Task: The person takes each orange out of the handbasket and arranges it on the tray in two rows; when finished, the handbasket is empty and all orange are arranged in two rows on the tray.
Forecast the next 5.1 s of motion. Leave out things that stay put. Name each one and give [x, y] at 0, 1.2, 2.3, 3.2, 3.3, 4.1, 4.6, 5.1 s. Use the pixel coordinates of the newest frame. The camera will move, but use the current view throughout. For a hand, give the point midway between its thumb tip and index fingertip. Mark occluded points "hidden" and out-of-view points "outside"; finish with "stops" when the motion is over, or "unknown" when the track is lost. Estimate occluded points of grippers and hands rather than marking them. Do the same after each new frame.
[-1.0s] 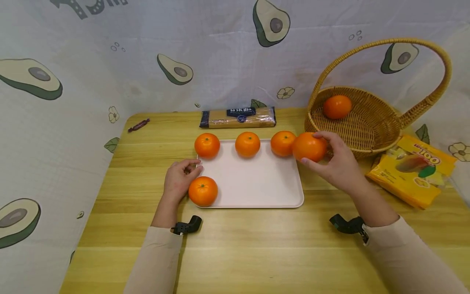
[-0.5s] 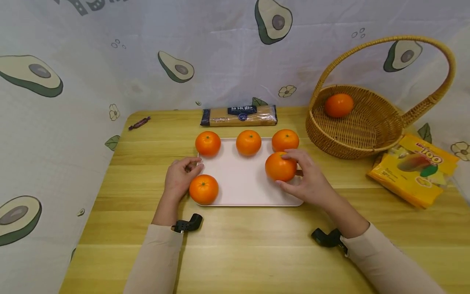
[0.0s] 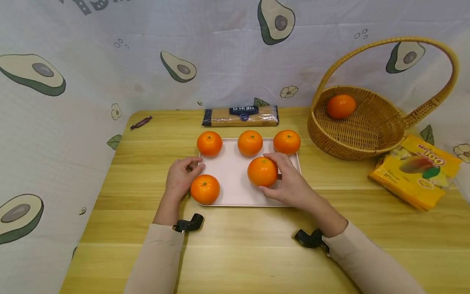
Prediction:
orange: [262, 172] [248, 187] stops
right hand: [270, 174] [256, 190] [255, 191] [278, 164] [288, 155] [356, 101] [363, 99] [362, 97]

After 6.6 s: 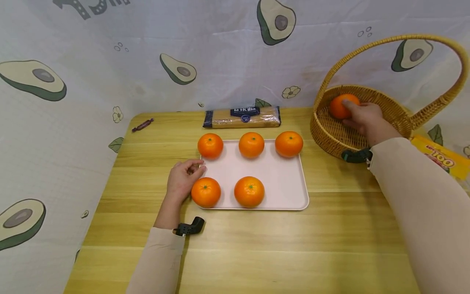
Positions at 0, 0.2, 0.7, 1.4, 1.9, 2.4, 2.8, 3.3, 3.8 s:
orange: [344, 106] [344, 104] [346, 100] [343, 114] [323, 148] [307, 178] [300, 191] [294, 193] [294, 195]
right hand: [366, 99] [364, 97] [363, 95] [357, 111] [336, 150] [318, 181] [310, 193] [307, 196] [305, 197]

